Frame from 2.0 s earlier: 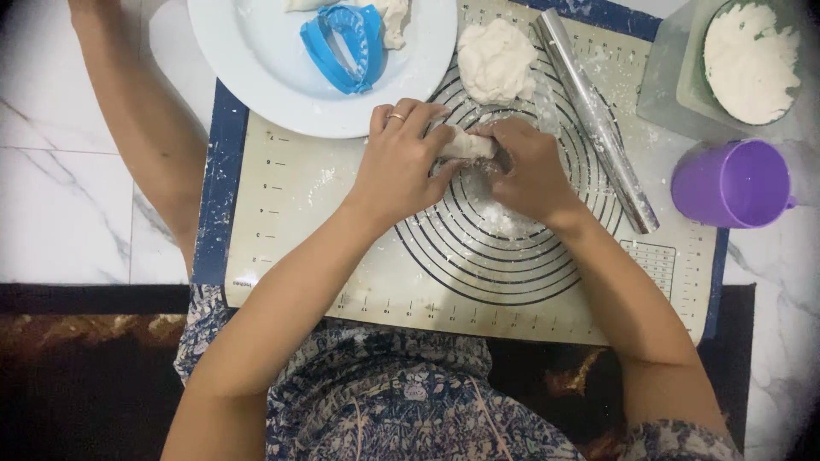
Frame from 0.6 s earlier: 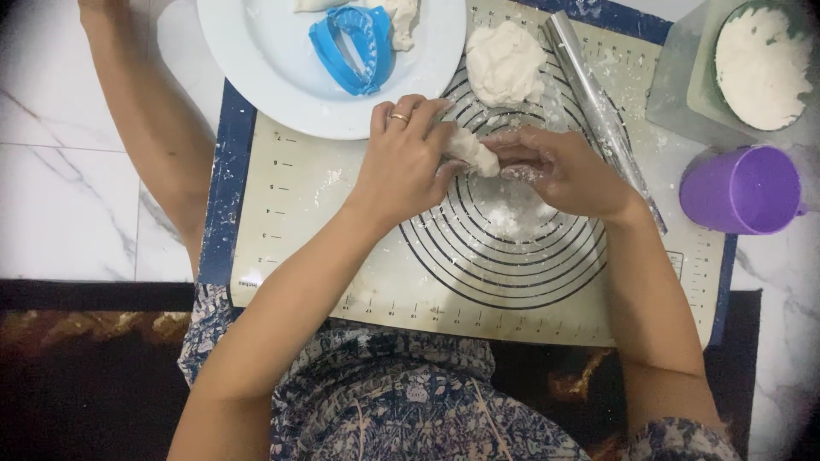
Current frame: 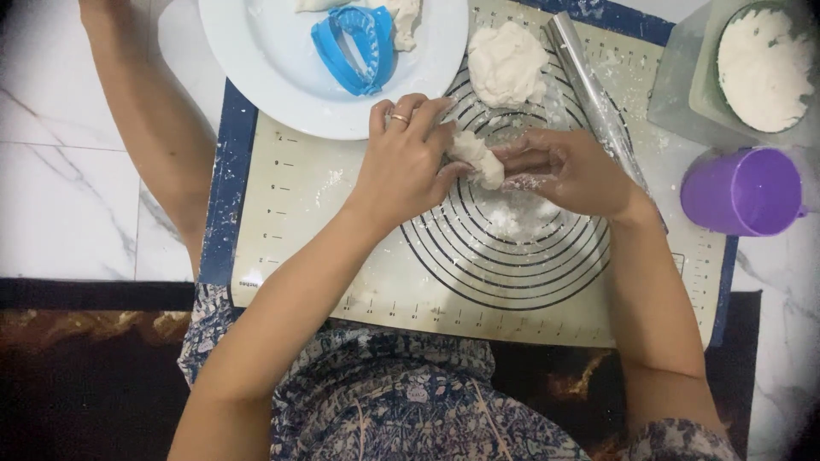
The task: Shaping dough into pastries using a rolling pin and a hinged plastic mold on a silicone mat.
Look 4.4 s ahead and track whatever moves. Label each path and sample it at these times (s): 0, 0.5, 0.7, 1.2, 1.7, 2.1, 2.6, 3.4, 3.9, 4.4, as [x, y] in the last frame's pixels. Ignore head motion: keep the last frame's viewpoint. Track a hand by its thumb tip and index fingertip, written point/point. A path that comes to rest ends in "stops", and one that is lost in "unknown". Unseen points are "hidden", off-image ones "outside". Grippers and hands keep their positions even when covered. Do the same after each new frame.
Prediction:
small piece of white dough: [477, 158] [466, 152] [463, 156] [458, 155] [460, 151] [462, 146] [464, 141] [462, 151] stops
left hand: [463, 166]/[451, 128] [455, 169]/[447, 129] [449, 179]/[447, 127] [451, 185]/[444, 135] [444, 165]/[454, 133] [442, 153]/[450, 138] [448, 156]/[448, 136] [463, 178]/[458, 122] [454, 182]/[452, 129] [443, 166]/[446, 135]
right hand: [515, 188]/[497, 155] [480, 182]/[476, 136] [474, 190]/[471, 139] [469, 187]/[453, 129] [482, 168]/[468, 131] [488, 168]/[472, 130] [486, 166]/[476, 124] [482, 190]/[466, 140] [476, 181]/[469, 130] [470, 172]/[467, 130]

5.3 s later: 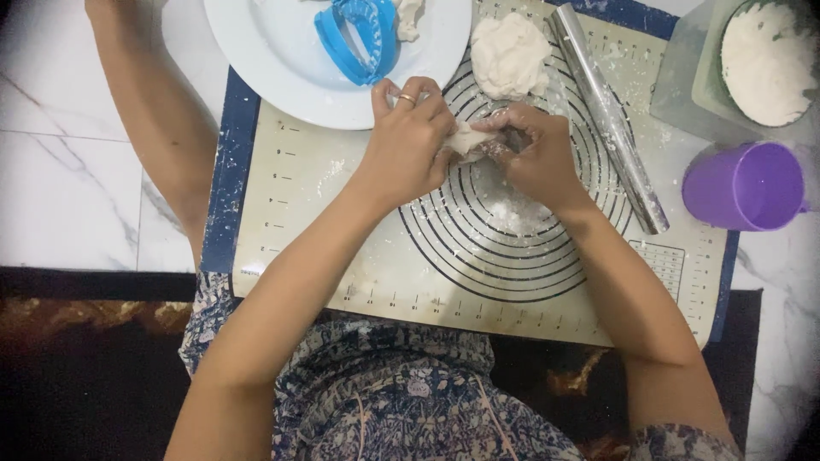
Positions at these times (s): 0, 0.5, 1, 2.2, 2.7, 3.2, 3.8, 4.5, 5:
small piece of white dough: [465, 140] [474, 129] [485, 128] [464, 136] [484, 136] [476, 132] [469, 135] stops
left hand: [446, 151]/[450, 129] [451, 138]/[450, 122] [465, 135]/[460, 103] [451, 166]/[457, 100] [479, 159]/[461, 117] [465, 159]/[478, 111] [453, 159]/[464, 118] [447, 143]/[449, 127] [443, 158]/[450, 114]
right hand: [484, 150]/[475, 127] [479, 157]/[478, 112] [485, 153]/[510, 95] [476, 141]/[472, 110] [469, 163]/[503, 92] [481, 155]/[494, 119] [475, 156]/[482, 111] [494, 148]/[474, 118] [465, 157]/[480, 121]

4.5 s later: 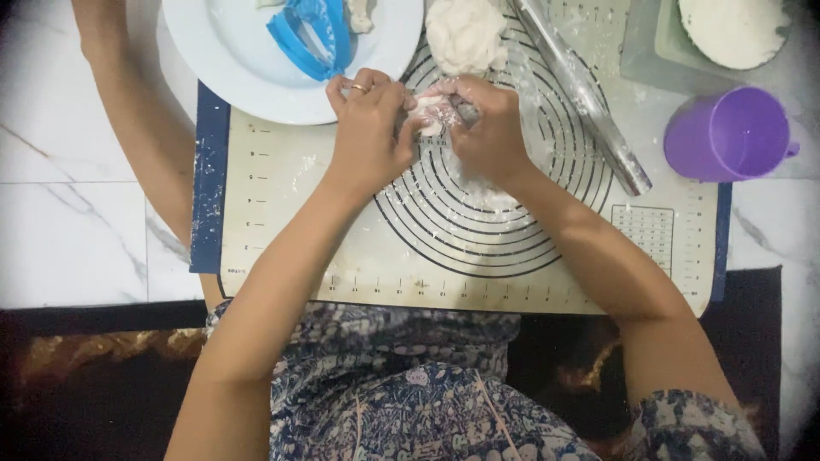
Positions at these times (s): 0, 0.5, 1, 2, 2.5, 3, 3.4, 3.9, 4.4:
small piece of white dough: [429, 111] [429, 114] [436, 103] [428, 127] [428, 126] [429, 115] [418, 132] [434, 133] [433, 125]
left hand: [413, 125]/[411, 108] [414, 142]/[413, 97] [416, 121]/[414, 101] [434, 151]/[422, 110] [427, 138]/[421, 118] [422, 123]/[415, 109] [420, 150]/[413, 101] [415, 137]/[423, 112] [415, 136]/[418, 122]
right hand: [459, 124]/[431, 95] [432, 137]/[443, 100] [451, 117]/[436, 88] [444, 149]/[432, 109] [449, 144]/[434, 115] [448, 135]/[431, 115] [442, 159]/[429, 122] [444, 146]/[436, 118] [459, 140]/[436, 114]

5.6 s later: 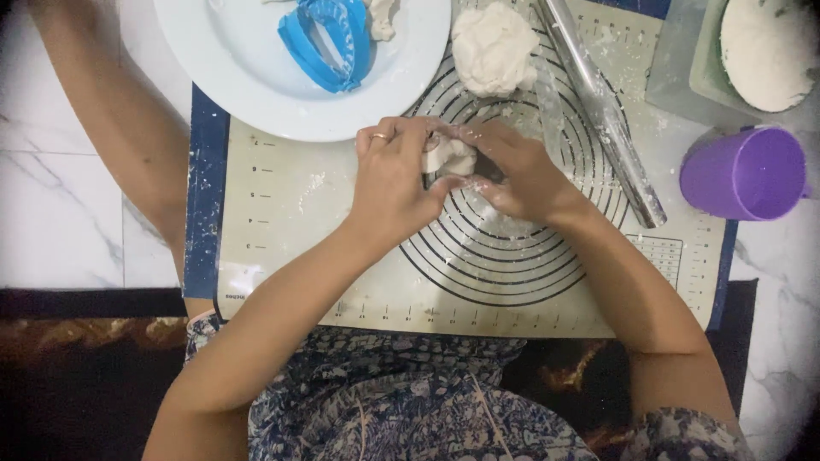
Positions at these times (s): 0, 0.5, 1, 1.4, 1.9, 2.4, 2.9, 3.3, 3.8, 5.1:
small piece of white dough: [448, 158] [441, 149] [456, 138] [454, 141] [451, 131] [450, 139] [446, 149] [450, 152] [450, 153] [451, 161]
left hand: [460, 183]/[443, 131] [451, 156]/[441, 121] [454, 144]/[440, 115] [431, 151]/[436, 126] [426, 138]/[432, 128] [432, 151]/[445, 124] [432, 167]/[440, 130] [434, 159]/[435, 137] [433, 154]/[430, 143] [434, 171]/[435, 140]
right hand: [464, 181]/[451, 136] [470, 166]/[446, 133] [466, 154]/[454, 128] [470, 161]/[455, 128] [464, 156]/[447, 116] [466, 158]/[455, 129] [464, 170]/[447, 133] [466, 167]/[448, 140] [467, 164]/[448, 140] [484, 185]/[469, 133]

